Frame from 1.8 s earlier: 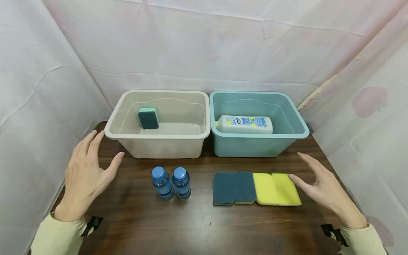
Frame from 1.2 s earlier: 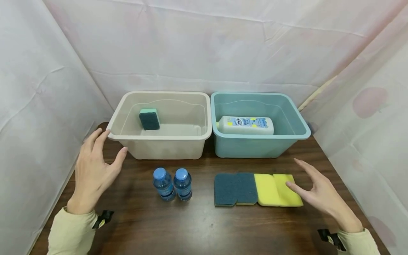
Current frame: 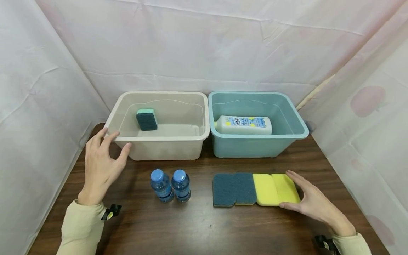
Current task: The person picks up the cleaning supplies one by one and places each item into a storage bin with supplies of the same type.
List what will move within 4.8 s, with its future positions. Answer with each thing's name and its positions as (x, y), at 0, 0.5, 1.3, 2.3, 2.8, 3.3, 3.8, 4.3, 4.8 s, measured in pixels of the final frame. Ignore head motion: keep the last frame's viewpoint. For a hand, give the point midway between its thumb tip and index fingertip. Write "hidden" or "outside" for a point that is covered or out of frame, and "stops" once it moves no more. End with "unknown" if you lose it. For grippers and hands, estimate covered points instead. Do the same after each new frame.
yellow sponge with dark scouring pad: (286, 189) (286, 189) (287, 189) (290, 183) (291, 182) (292, 179) (290, 180) (290, 179) (292, 177)
right hand: (284, 188) (282, 190) (283, 192) (288, 186) (290, 184) stops

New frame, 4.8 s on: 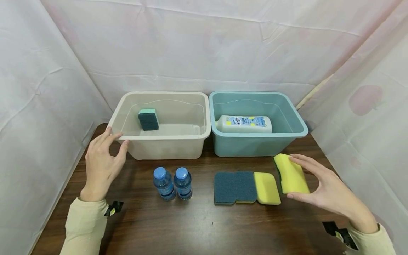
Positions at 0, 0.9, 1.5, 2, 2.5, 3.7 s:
yellow sponge with dark scouring pad: (291, 174) (283, 164) (282, 160) (277, 156) (274, 152) (260, 145)
right hand: (289, 179) (282, 168) (281, 164) (276, 159) (272, 156) (258, 148)

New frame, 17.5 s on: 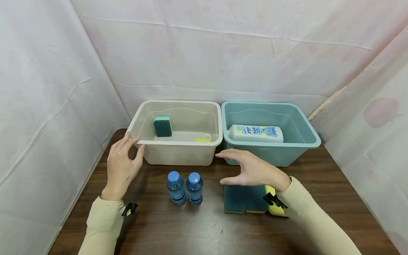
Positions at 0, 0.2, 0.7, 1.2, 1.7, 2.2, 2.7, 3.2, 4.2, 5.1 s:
green sponge with dark scouring pad: (235, 197) (235, 197) (235, 197) (235, 197) (235, 197) (235, 197) (235, 196) (235, 195) (235, 191) (235, 185)
right hand: (218, 170) (218, 172) (222, 181) (226, 187) (230, 191) (232, 199) (233, 200) (233, 199) (234, 194) (234, 188)

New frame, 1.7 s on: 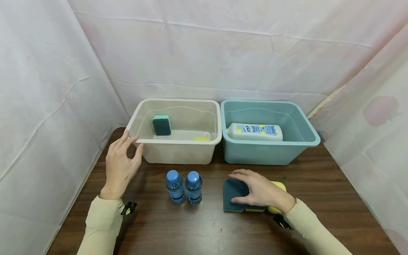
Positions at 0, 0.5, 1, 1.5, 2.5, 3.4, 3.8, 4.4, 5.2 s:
green sponge with dark scouring pad: (234, 195) (234, 195) (235, 195) (234, 194) (235, 190) (234, 184) (234, 182) (234, 179) (231, 172)
right hand: (230, 190) (231, 197) (232, 199) (232, 198) (233, 193) (233, 187) (234, 184) (234, 182) (231, 176)

